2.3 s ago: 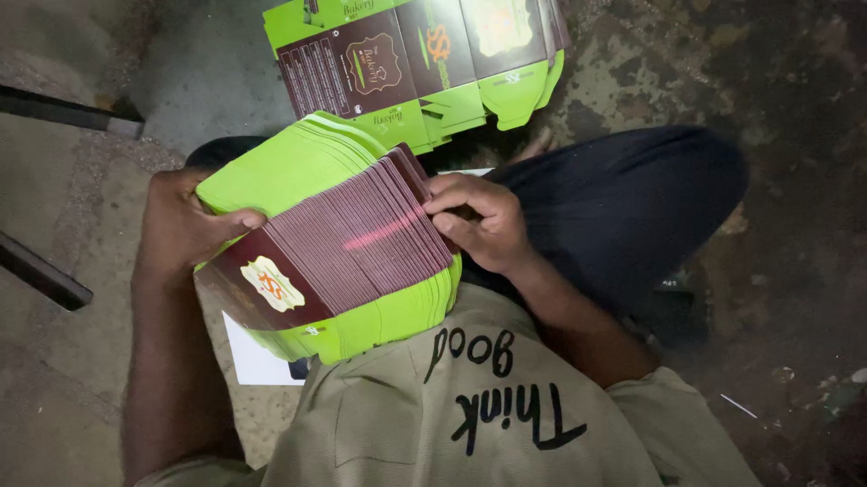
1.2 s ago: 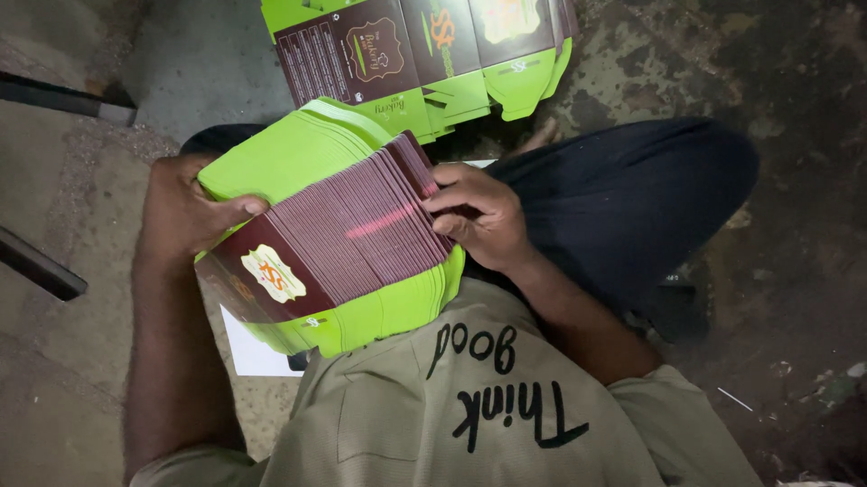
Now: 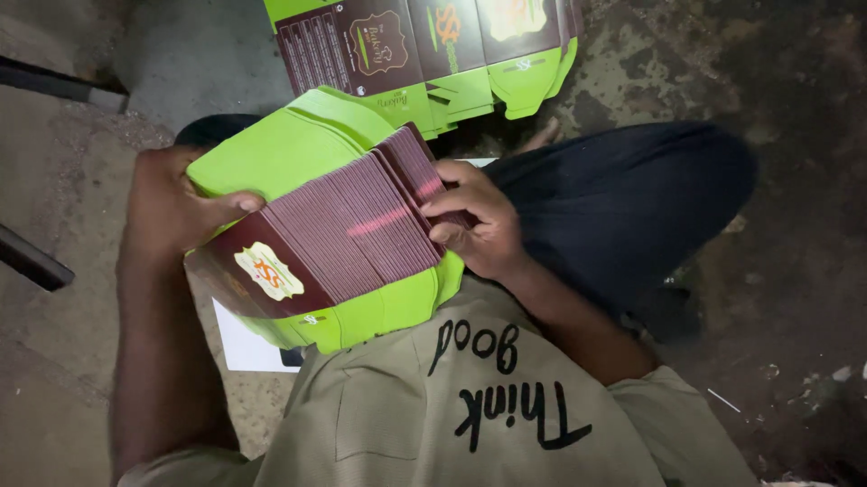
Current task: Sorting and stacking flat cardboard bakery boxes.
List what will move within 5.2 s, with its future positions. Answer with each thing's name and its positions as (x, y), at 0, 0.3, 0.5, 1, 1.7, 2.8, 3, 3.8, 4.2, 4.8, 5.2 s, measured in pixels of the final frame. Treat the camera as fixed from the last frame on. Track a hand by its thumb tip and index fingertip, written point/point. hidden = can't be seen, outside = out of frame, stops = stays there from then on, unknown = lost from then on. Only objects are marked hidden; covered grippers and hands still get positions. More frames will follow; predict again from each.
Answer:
right hand: (434, 238)/(429, 209) (437, 258)/(429, 223) (438, 239)/(433, 219) (431, 266)/(428, 228) (428, 268)/(422, 233) (420, 259)/(418, 242) (418, 264)/(417, 239) (409, 238)/(409, 230) (410, 241)/(409, 234) (412, 246)/(410, 230) (406, 263)/(409, 237)

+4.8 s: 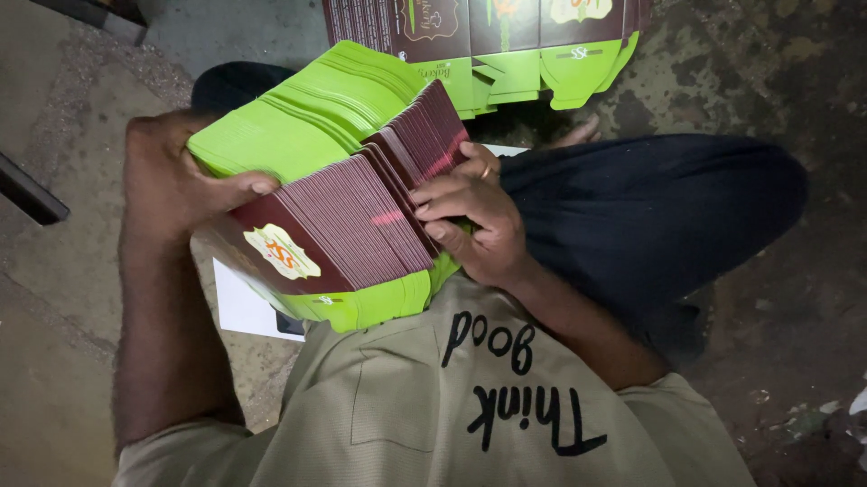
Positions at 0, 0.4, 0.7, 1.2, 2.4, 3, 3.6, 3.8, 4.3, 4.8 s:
right hand: (428, 231)/(427, 214) (421, 249)/(425, 221) (421, 231)/(421, 223) (418, 255)/(419, 226) (408, 254)/(411, 232) (401, 263)/(409, 241) (387, 263)/(381, 229) (392, 252)/(391, 218) (390, 252)/(397, 239) (391, 261)/(393, 245)

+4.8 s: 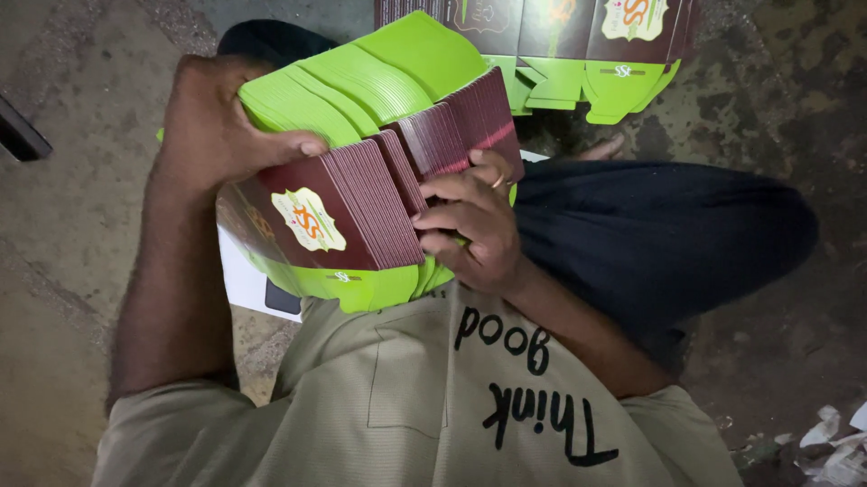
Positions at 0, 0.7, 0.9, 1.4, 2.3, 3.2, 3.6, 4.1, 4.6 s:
left hand: (325, 145)/(295, 103) (325, 146)/(295, 100) (329, 147)/(296, 100) (331, 152)/(296, 101) (332, 148)/(302, 96) (344, 141)/(307, 90) (338, 142)/(310, 88) (340, 140)/(308, 84) (350, 111)/(312, 64)
right hand: (421, 240)/(424, 224) (415, 236)/(422, 227) (412, 254)/(418, 229) (412, 252)/(419, 234) (408, 250)/(414, 234) (408, 255)/(401, 239) (399, 274)/(400, 236) (400, 252)/(391, 238) (422, 222)/(441, 161)

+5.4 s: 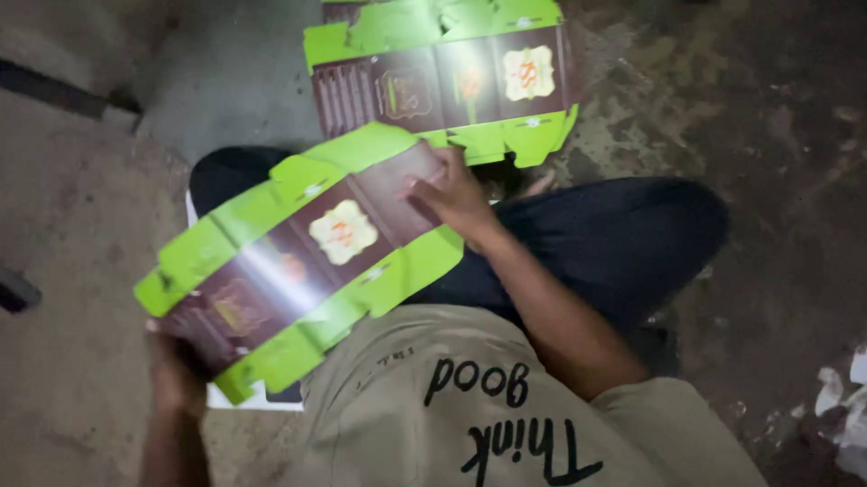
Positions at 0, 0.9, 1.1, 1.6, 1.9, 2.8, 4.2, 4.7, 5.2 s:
thick stack of flat green and maroon bakery boxes: (305, 260) (458, 44) (462, 49) outside outside outside outside outside hidden
stack of flat green and maroon bakery boxes: (440, 87) (440, 87) (440, 87) (440, 87) (440, 87) (441, 88) (416, 78) (329, 161) (313, 246)
left hand: (146, 321)/(185, 296) (326, 116)/(294, 52) (326, 125)/(290, 39) outside outside (339, 132)/(321, 109) (306, 96)/(296, 68) (219, 201)/(219, 179) (223, 309)/(214, 295)
right hand: (410, 183)/(436, 154) (579, 75)/outside (579, 80)/outside outside outside (554, 89)/(565, 73) (554, 67)/(560, 37) (482, 138)/(474, 115) (400, 213)/(393, 192)

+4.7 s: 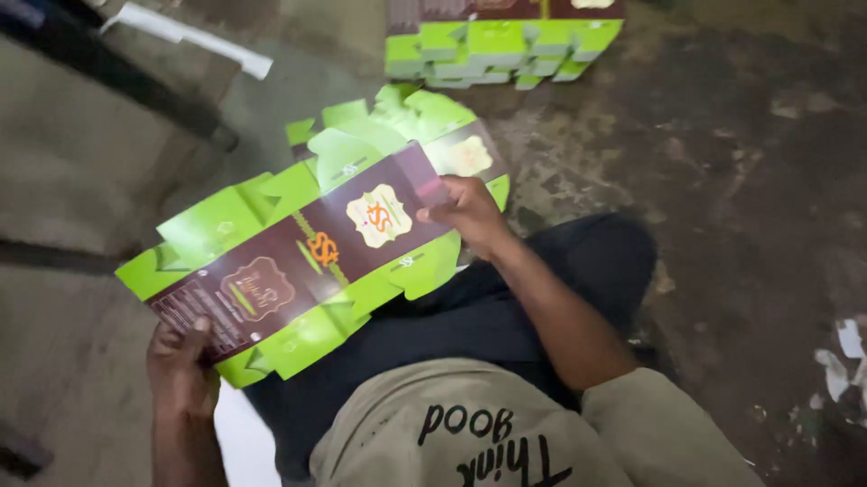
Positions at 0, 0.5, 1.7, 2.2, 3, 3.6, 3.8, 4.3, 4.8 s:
stack of flat green and maroon bakery boxes: (295, 262) (298, 344) (305, 360) (306, 357) (308, 352) stops
left hand: (199, 317)/(198, 298) (213, 424)/(203, 412) (257, 313)/(224, 331) (261, 300)/(237, 311) (259, 299)/(237, 310) (253, 297)/(228, 311) stops
right hand: (421, 219)/(412, 201) (367, 295)/(359, 278) (377, 316)/(370, 302) (380, 324)/(375, 310) (377, 322)/(374, 310) (369, 320)/(368, 307) (370, 331)/(364, 312) (367, 335)/(364, 315) (368, 339)/(362, 310)

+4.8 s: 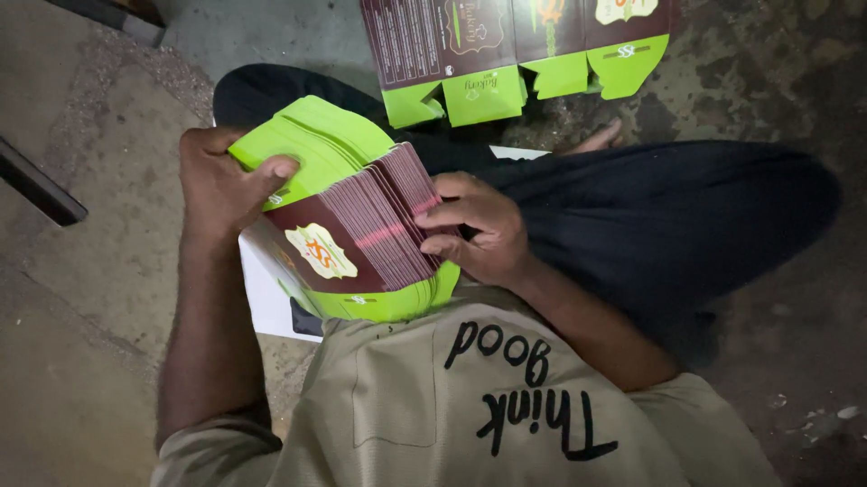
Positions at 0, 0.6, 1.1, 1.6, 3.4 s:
stack of flat green and maroon bakery boxes: (345, 222) (312, 239) (347, 165) (406, 116) (406, 116)
thin stack of flat green and maroon bakery boxes: hidden (392, 198) (721, 48) outside hidden
left hand: (292, 162)/(270, 170) (252, 165)/(259, 126) (436, 88)/(413, 66) outside outside
right hand: (425, 255)/(424, 218) (428, 215)/(419, 197) (861, 136)/outside outside unknown

